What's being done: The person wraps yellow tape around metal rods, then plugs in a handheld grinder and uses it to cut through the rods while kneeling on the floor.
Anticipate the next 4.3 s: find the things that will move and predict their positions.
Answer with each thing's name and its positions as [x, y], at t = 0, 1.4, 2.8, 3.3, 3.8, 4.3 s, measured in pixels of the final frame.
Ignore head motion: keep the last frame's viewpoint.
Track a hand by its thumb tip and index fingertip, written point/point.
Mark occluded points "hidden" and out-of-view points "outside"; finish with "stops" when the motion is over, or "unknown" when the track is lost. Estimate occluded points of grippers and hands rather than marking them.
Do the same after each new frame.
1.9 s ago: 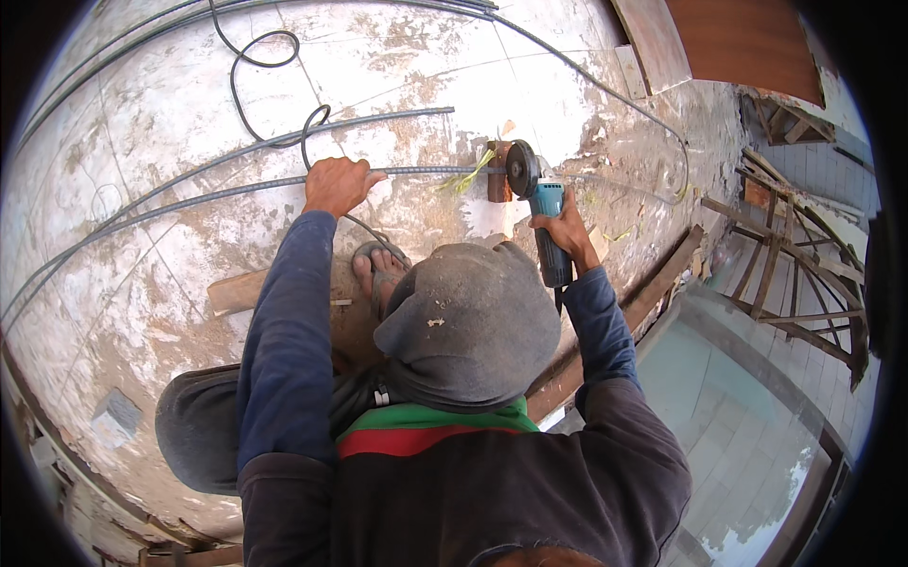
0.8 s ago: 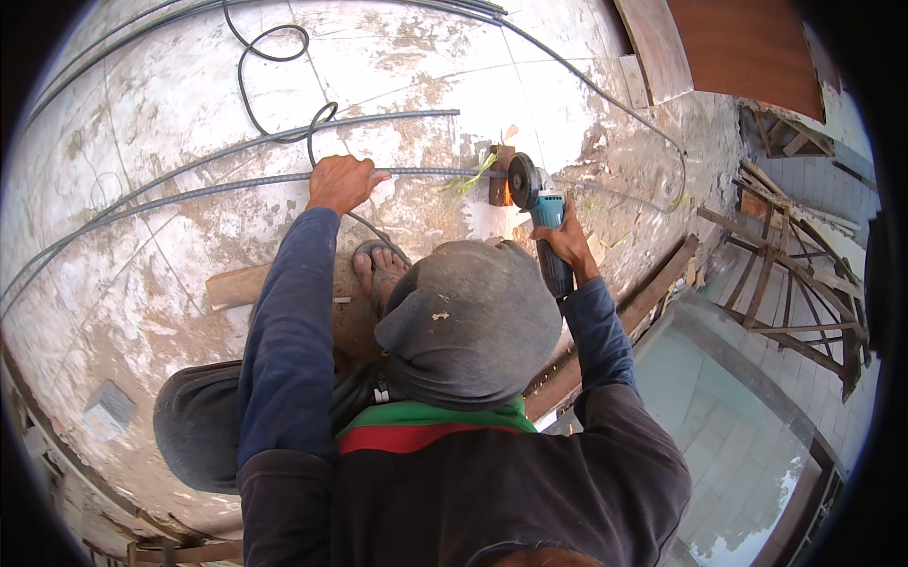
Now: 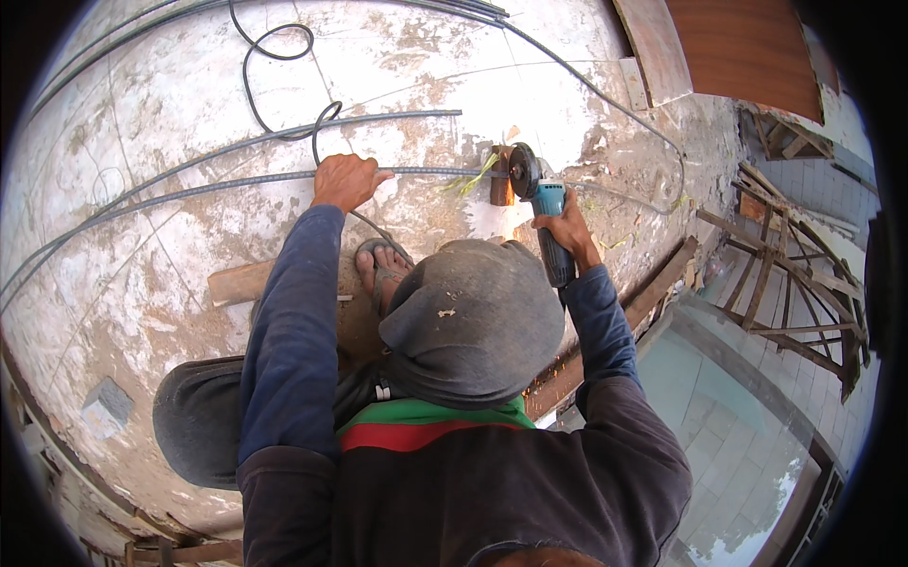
teal angle grinder: [549, 213] [549, 213] [549, 220] [550, 211] [549, 219] [573, 221]
right hand: [537, 221]/[556, 190] [538, 222]/[557, 190] [536, 229]/[559, 214] [535, 220]/[558, 204] [538, 228]/[559, 210] [560, 224]/[588, 212]

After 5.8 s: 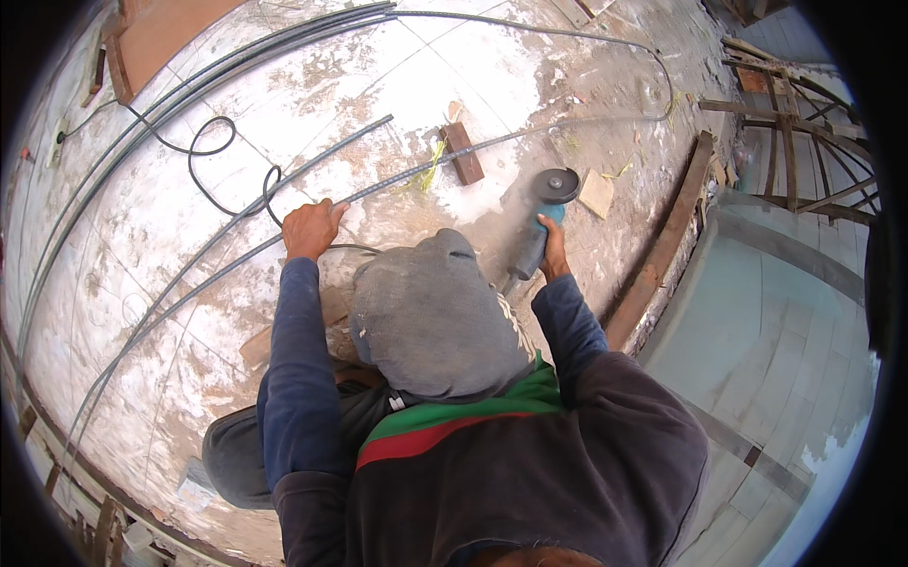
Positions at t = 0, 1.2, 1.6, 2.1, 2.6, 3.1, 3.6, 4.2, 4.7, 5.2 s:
teal angle grinder: [543, 223] [540, 88] [669, 58] [752, 58] outside hidden outside [171, 8] [178, 3] outside
black power cord with plug: [203, 190] [201, 254] [292, 254] [229, 128] [38, 273] [86, 366] [108, 323] [116, 314] [68, 228] [72, 231]
left hand: [346, 205]/[326, 216] [439, 172]/[424, 162] [430, 220]/[415, 192] [225, 140]/[221, 141] unknown
right hand: [542, 216]/[536, 212] [538, 77]/[515, 72] [690, 53]/[656, 25] [776, 56]/[758, 36] outside unknown

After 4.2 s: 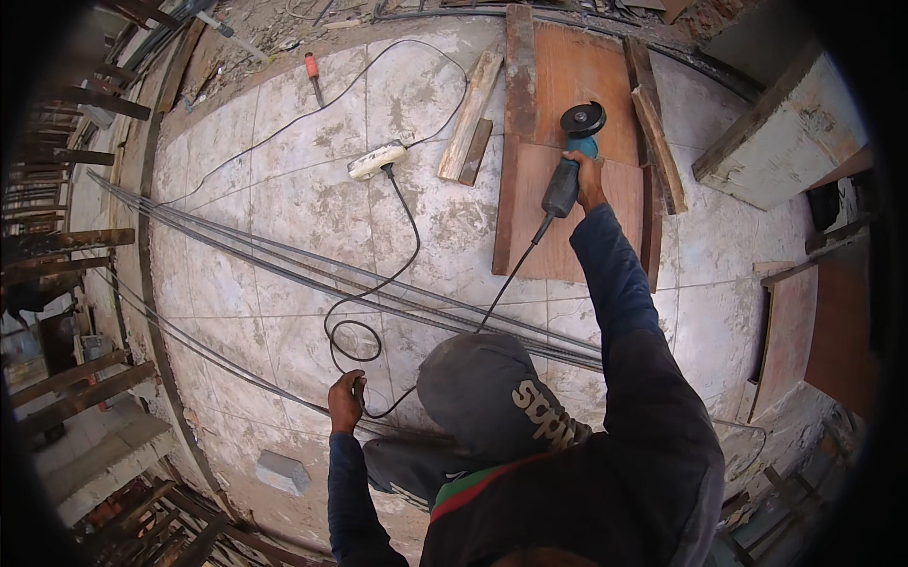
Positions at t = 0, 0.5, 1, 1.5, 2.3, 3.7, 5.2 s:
black power cord with plug: [370, 414] [372, 325] [373, 326] [373, 326] [394, 323] [322, 360] [387, 265]
white power strip: [377, 160] [377, 160] [377, 160] [377, 160] [377, 160] [390, 374] [370, 239]
left hand: [363, 379]/[361, 374] [397, 350]/[393, 331] [264, 499]/[242, 489] [241, 306]/[229, 284] [292, 289]/[281, 268] [347, 470]/[307, 416] [326, 298]/[302, 255]
right hand: [568, 155]/[591, 157] [574, 148]/[601, 158] [570, 151]/[595, 166] [533, 183]/[555, 177] [405, 181]/[402, 193] [376, 438]/[374, 419] [418, 246]/[427, 239]

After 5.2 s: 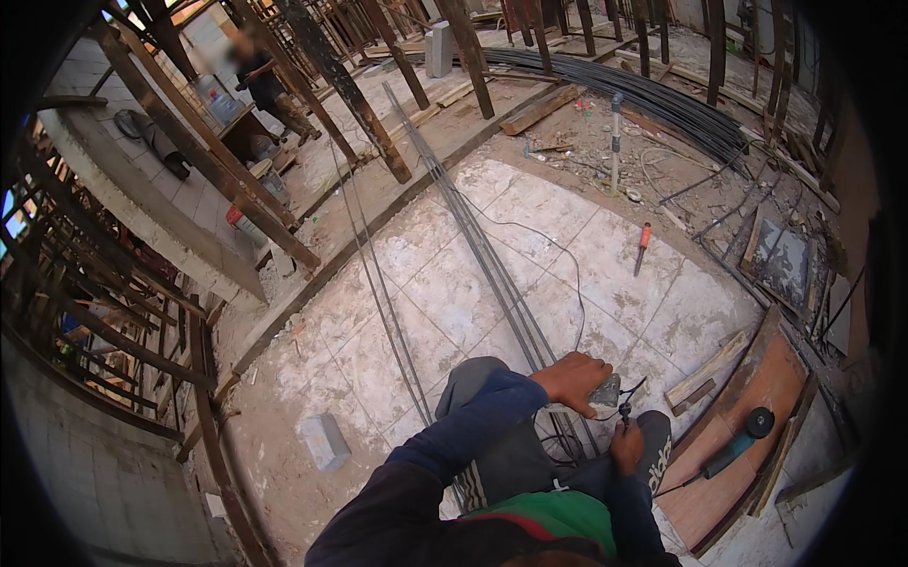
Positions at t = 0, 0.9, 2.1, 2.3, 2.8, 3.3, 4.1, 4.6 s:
black power cord with plug: [603, 420] [597, 419] [599, 418] [600, 419] [601, 418] [601, 418] [600, 419] [564, 445]
white power strip: [599, 391] [588, 371] [584, 373] [585, 372] [586, 371] [586, 370] [585, 369] [535, 250]
left hand: [591, 414]/[600, 376] [583, 396]/[585, 359] [581, 395]/[582, 357] [582, 395]/[582, 357] [583, 394]/[583, 357] [582, 393]/[585, 354] [580, 393]/[584, 354] [553, 264]/[531, 232]

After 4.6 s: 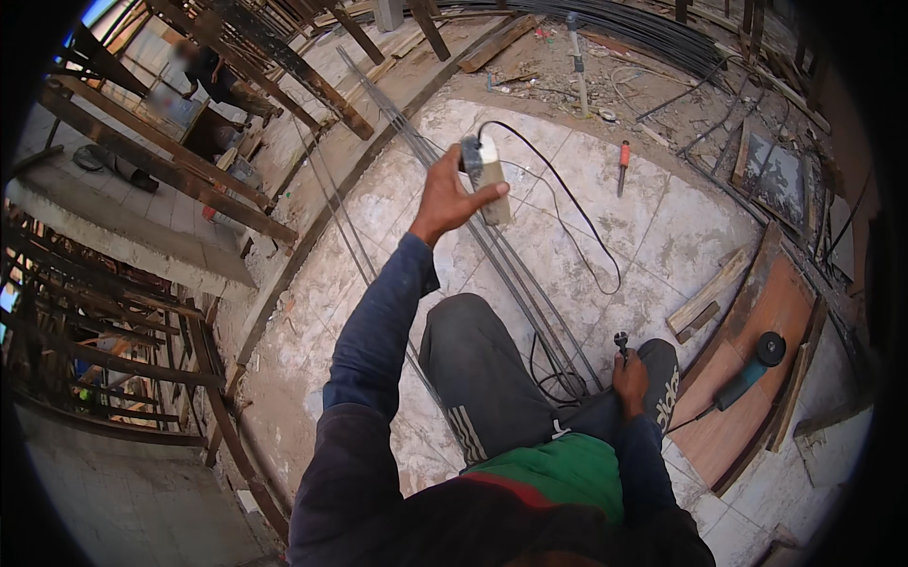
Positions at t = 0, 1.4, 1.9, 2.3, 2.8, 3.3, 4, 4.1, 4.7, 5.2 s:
black power cord with plug: [565, 386] [570, 379] [569, 382] [561, 368] [542, 403] stops
white power strip: [488, 180] [400, 236] [508, 382] stops
left hand: [508, 192]/[483, 161] [403, 220]/[392, 219] [456, 334]/[457, 339] [442, 254]/[442, 248] [588, 417]/[594, 399] [624, 414]/[615, 386] [542, 500]/[543, 479] [505, 544]/[506, 510] outside [211, 437]/[222, 440]
right hand: [621, 354]/[625, 355] [623, 351]/[628, 352] [630, 344]/[626, 349] [580, 355]/[589, 340] [537, 406]/[537, 380] [546, 416]/[549, 398] outside/[542, 559] outside/[565, 565] outside outside

